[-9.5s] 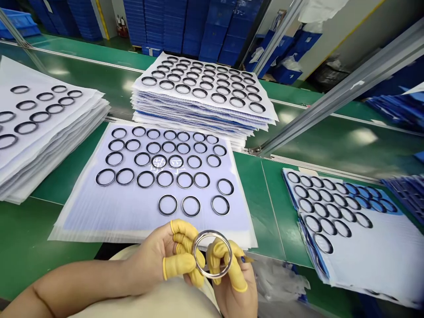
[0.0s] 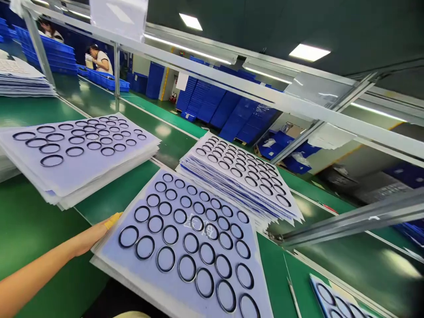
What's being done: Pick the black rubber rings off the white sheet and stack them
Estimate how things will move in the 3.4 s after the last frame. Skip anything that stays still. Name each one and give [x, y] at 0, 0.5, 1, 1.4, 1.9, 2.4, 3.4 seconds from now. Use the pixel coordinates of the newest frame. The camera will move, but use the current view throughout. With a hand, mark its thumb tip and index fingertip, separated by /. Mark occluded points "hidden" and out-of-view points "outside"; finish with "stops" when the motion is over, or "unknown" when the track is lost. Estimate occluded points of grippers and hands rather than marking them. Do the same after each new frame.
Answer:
white sheet with rows of rings: [189, 243] [194, 217] [187, 241] [241, 263] stops
stack of shiny metal rings: hidden hidden hidden hidden hidden [272, 292] outside
shiny metal ring: hidden hidden hidden hidden hidden [244, 253] [249, 311]
left hand: [120, 214]/[128, 215] [139, 200]/[142, 193] unknown

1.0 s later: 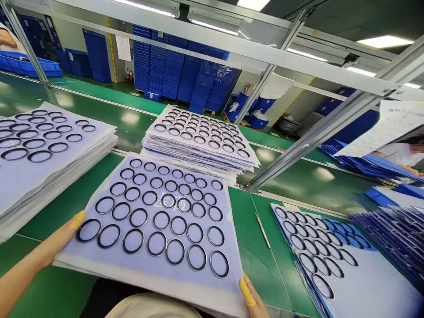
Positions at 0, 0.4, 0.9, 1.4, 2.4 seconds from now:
white sheet with rows of rings: [159, 221] [185, 226] stops
stack of shiny metal rings: hidden hidden hidden [233, 233] [228, 265]
shiny metal ring: hidden hidden hidden [209, 211] [207, 261]
right hand: [244, 274]/[234, 267] [244, 225]/[240, 217] [219, 185]/[219, 182] [246, 230]/[233, 231] [248, 259]/[236, 275]

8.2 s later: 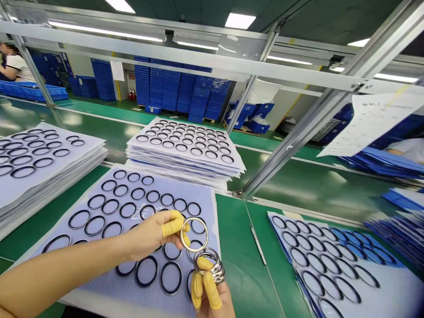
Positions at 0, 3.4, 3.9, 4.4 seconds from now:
shiny metal ring: hidden [128, 178] [127, 177] [179, 255]
left hand: [189, 218]/[182, 231] [179, 223]/[181, 216] [146, 177]/[145, 174] [181, 237]/[172, 247]

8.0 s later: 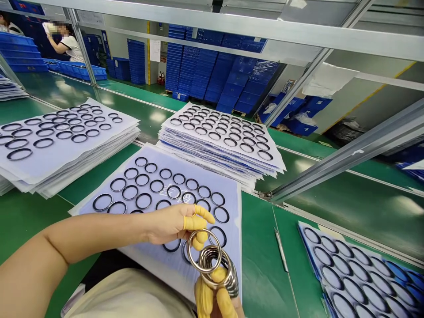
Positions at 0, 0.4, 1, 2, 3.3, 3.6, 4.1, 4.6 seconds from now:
stack of shiny metal rings: hidden [217, 267] [203, 271] [198, 290] [199, 281] [203, 278] [204, 270] [201, 270]
left hand: [215, 224]/[211, 224] [210, 222]/[208, 226] [202, 238]/[208, 237] [202, 273]/[226, 274] [177, 267]/[185, 271] [190, 291]/[189, 316] [187, 280]/[178, 303] [187, 258]/[184, 297]

